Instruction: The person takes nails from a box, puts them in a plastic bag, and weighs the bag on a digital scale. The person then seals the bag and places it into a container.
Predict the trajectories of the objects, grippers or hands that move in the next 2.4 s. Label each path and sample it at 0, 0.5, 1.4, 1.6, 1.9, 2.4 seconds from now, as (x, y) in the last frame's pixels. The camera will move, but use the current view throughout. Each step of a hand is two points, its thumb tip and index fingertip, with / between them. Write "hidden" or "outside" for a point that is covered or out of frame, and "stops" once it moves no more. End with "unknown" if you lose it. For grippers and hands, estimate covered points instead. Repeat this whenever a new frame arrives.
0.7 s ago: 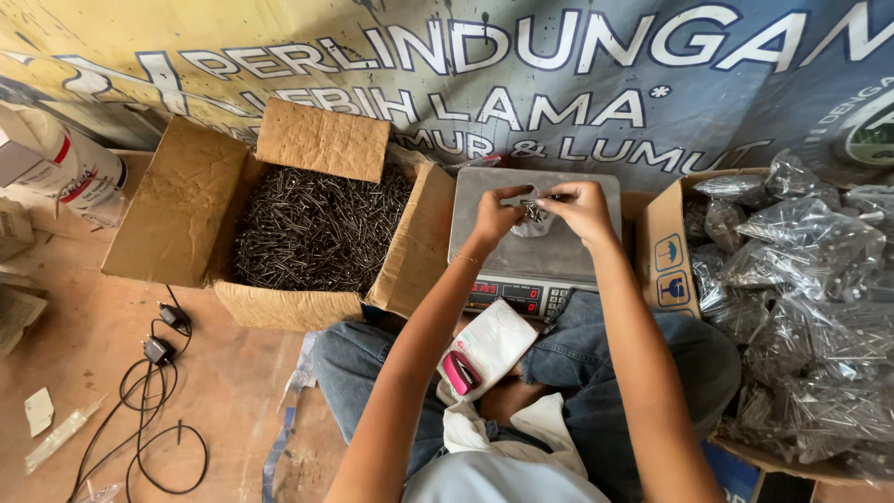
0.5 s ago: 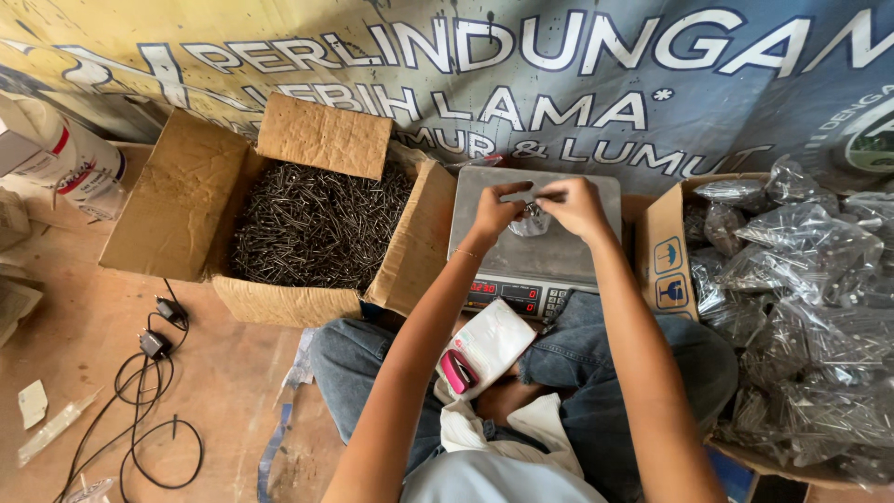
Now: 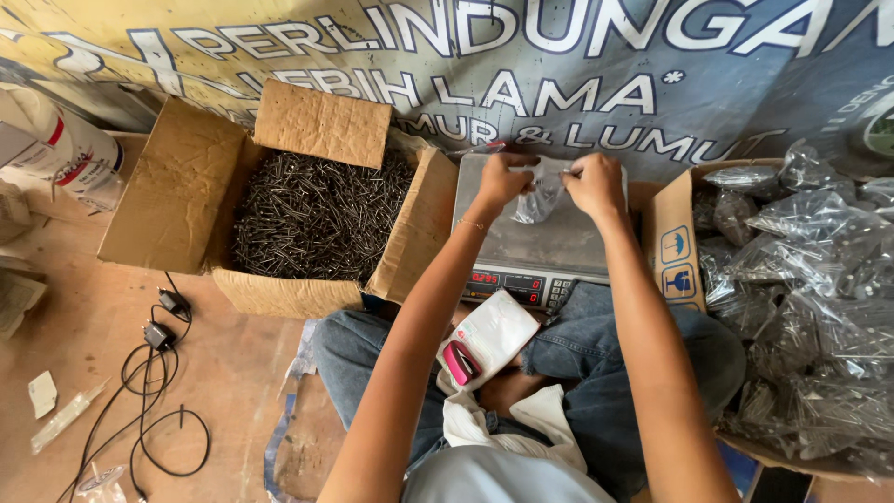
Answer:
small clear plastic bag of nails: (538, 196) (534, 198) (522, 203) (516, 215) (515, 220) (511, 207)
left hand: (538, 176)/(545, 157) (537, 176)/(538, 160) (515, 217)/(518, 205) (517, 253)/(499, 219) (517, 252)/(500, 212) (445, 213)/(414, 194)
right hand: (552, 175)/(561, 172) (547, 178)/(556, 172) (530, 219)/(528, 207) (514, 251)/(519, 222) (513, 233)/(515, 216) (488, 233)/(491, 221)

